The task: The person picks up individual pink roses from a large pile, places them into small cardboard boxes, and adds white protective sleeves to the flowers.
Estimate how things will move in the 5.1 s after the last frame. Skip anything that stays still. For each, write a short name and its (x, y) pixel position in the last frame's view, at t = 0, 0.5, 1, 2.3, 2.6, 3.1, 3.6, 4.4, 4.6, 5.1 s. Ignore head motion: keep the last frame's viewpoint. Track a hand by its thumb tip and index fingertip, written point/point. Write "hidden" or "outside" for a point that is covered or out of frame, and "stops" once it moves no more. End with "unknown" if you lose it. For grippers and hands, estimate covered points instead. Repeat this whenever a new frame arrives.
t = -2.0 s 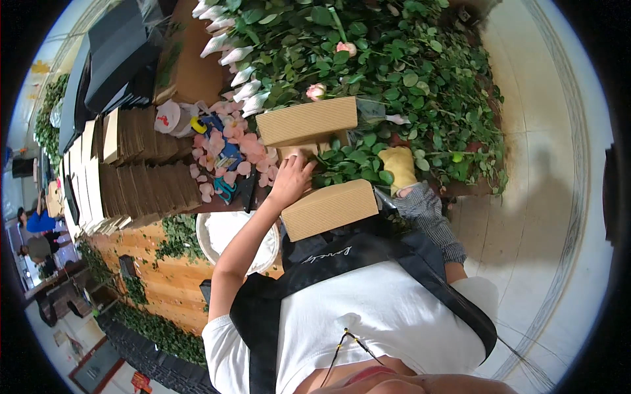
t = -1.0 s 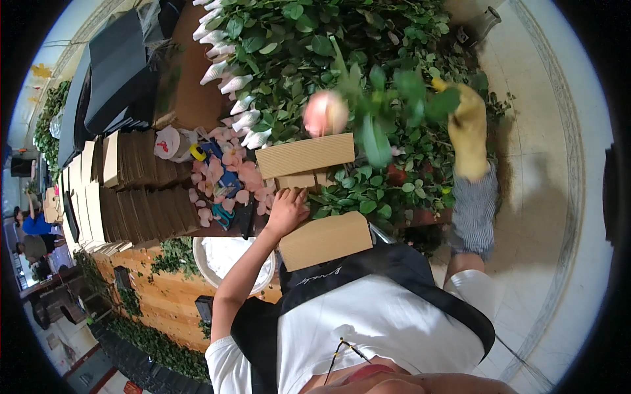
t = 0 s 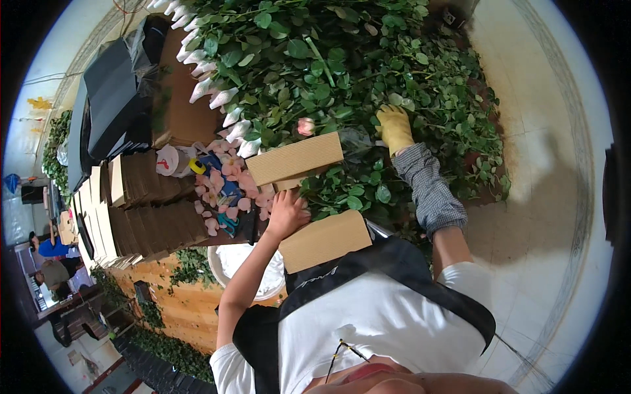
pink rose with leafy stem: (306, 126) (302, 91) (268, 85) hidden hidden hidden (297, 196) stops
pink rose with leafy stem: hidden (297, 136) (297, 136) (297, 136) (300, 131) (262, 209) (288, 186) stops
left hand: (306, 215)/(303, 198) (307, 213)/(302, 201) (305, 210)/(302, 201) (301, 208)/(295, 187) (301, 205)/(294, 187) (303, 206)/(297, 186) (299, 209)/(291, 193) (297, 216)/(301, 213) (295, 215)/(297, 212) (309, 216)/(305, 206)
right hand: (381, 126)/(381, 111) (393, 104)/(393, 88) (393, 91)/(397, 75) (391, 151)/(387, 136) (393, 121)/(391, 117) (389, 171)/(373, 164) (384, 168)/(377, 154) (330, 216)/(332, 205) (321, 217)/(324, 203) (313, 197)/(314, 193)

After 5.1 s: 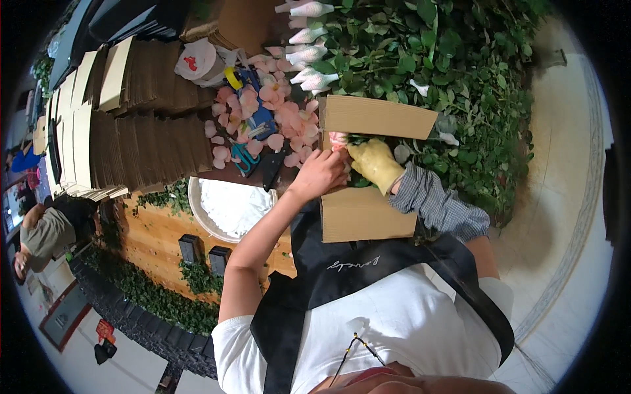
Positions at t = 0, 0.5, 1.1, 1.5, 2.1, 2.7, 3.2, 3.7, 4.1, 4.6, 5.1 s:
large corrugated cardboard sheet: hidden hidden hidden hidden hidden hidden outside (372, 53) (374, 83) (380, 82) (380, 82)
small cardboard piece: hidden hidden hidden hidden (80, 150) (80, 150) (80, 150) (80, 150) (80, 150) (78, 139) (247, 144)
left hand: (344, 177)/(344, 165) (330, 148)/(321, 136) (343, 148)/(332, 133) (341, 149)/(331, 136) (344, 150)/(344, 151) (357, 148)/(357, 149) (356, 151)/(354, 151) (343, 148)/(358, 156) (327, 167)/(315, 169) (94, 134)/(72, 135) (254, 158)/(233, 129)
right hand: (353, 158)/(355, 153) (356, 155)/(360, 139) (356, 148)/(357, 139) (350, 144)/(350, 140) (355, 163)/(340, 136) outside unknown

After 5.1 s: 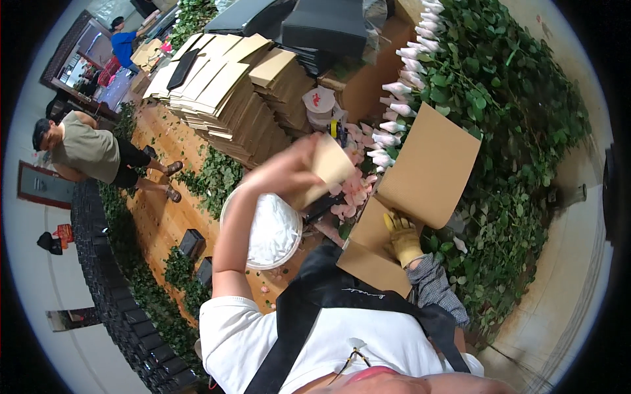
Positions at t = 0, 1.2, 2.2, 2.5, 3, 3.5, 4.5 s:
small cardboard piece: (323, 167) (377, 214) stops
pink rose with leafy stem: hidden (457, 238) (416, 227) (395, 221) (359, 230) (362, 233) hidden
pink rose with leafy stem: hidden hidden hidden hidden hidden (534, 164) (387, 237)
white mesh flower sleeve: hidden (456, 237) (415, 225) (393, 218) (358, 229) (360, 232) hidden
white mesh flower sleeve: hidden hidden hidden hidden hidden (534, 162) (386, 236)
left hand: (324, 177)/(316, 156) (375, 244)/(371, 235) (375, 242)/(370, 233) (376, 226)/(372, 215) (360, 234)/(364, 226) (361, 236)/(366, 230) (361, 232)/(368, 221)
right hand: (384, 243)/(387, 213) (438, 267)/(451, 258) (546, 276)/(554, 269) (458, 269)/(454, 258) (481, 227)/(488, 215) (525, 252)/(529, 244) (472, 239)/(476, 230)

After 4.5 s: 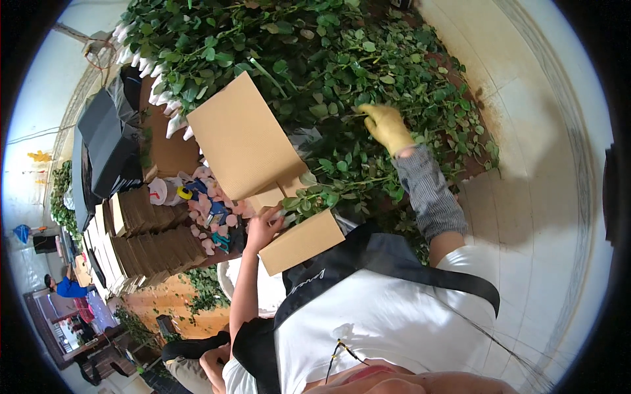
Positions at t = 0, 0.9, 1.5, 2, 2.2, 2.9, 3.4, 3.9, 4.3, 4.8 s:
pink rose with leafy stem: hidden (271, 191) hidden hidden hidden hidden hidden hidden hidden (271, 207)
pink rose with leafy stem: hidden hidden hidden hidden (363, 29) (262, 196) stops
pink rose with leafy stem: hidden hidden hidden hidden hidden hidden hidden hidden (361, 81) (266, 135)
white mesh flower sleeve: hidden (269, 191) hidden hidden hidden hidden hidden hidden hidden (269, 208)
white mesh flower sleeve: hidden hidden hidden hidden (362, 28) (260, 197) (265, 197) stops
white mesh flower sleeve: hidden hidden hidden hidden hidden hidden hidden hidden (359, 81) (264, 134)
left hand: (283, 220)/(280, 207) (286, 217)/(283, 208) (280, 215)/(275, 206) (279, 218)/(275, 209) (280, 218)/(276, 209) (284, 216)/(272, 199) (277, 220)/(266, 203) (277, 219)/(267, 203) (279, 219)/(268, 201) (286, 215)/(272, 197)
right hand: (367, 120)/(363, 109) (330, 180)/(329, 182) (345, 179)/(349, 174) (373, 107)/(369, 101) (433, 87)/(438, 84) (338, 168)/(333, 165) (338, 158)/(332, 148) (408, 103)/(413, 108) (441, 71)/(445, 62) (406, 136)/(397, 115)

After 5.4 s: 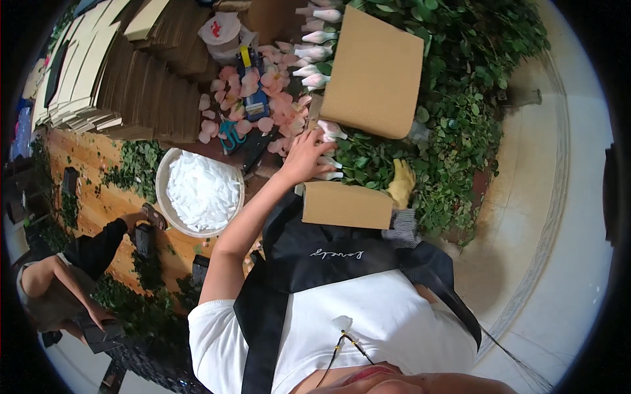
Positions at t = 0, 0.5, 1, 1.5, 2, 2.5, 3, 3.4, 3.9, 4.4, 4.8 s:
pink rose with leafy stem: (333, 129) (332, 128) (332, 128) (332, 128) (332, 128) (332, 128) (353, 135) stops
white mesh flower sleeve: (326, 147) (326, 147) (326, 147) (326, 147) (329, 148) (290, 149) hidden hidden hidden hidden hidden
white mesh flower sleeve: (331, 128) (331, 127) (331, 127) (331, 127) (331, 127) (331, 127) (348, 133) (343, 132) (317, 123) hidden hidden
left hand: (330, 165)/(333, 145) (325, 176)/(311, 175) (269, 148)/(268, 156) (308, 157)/(310, 158) (331, 153)/(322, 148) (295, 144)/(293, 143) (325, 142)/(321, 142) (332, 149)/(320, 148) (337, 141)/(337, 144) (207, 196)/(183, 189) (304, 150)/(303, 148)
right hand: (401, 174)/(400, 157) (339, 178)/(346, 173) (346, 178)/(349, 176) (354, 171)/(357, 168) (350, 160)/(355, 156) (351, 159)/(358, 152) (366, 152)/(374, 151) (361, 149)/(370, 149) (365, 145)/(371, 150) (361, 148)/(364, 140) (357, 153)/(359, 147)

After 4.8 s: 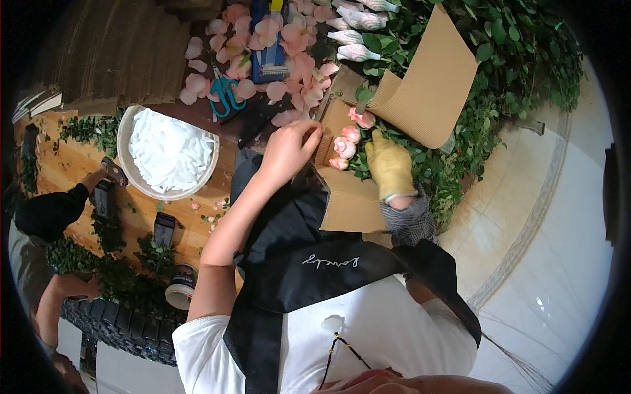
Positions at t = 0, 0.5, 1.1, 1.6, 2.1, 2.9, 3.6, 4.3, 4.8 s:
pink rose with leafy stem: (357, 115) (363, 125) (393, 132) (387, 131) (387, 133) (381, 133) (377, 135) (352, 114) (352, 114)
pink rose with leafy stem: (367, 120) (379, 125) (408, 131) (403, 130) (401, 130) (399, 130) (398, 130) (365, 121) (365, 121)
left hand: (319, 133)/(317, 129) (332, 136)/(331, 132) (379, 147)/(385, 127) (374, 139)/(374, 132) (374, 142)/(373, 135) (374, 144)/(369, 135) (365, 134)/(359, 129) (291, 128)/(290, 126) (342, 141)/(335, 130)
right hand: (372, 144)/(375, 137) (373, 139)/(382, 144) (388, 143)/(390, 139) (385, 148)/(391, 148) (384, 146)/(391, 148) (385, 151)/(392, 156) (383, 154)/(394, 163) (368, 150)/(375, 147) (364, 150)/(364, 144)

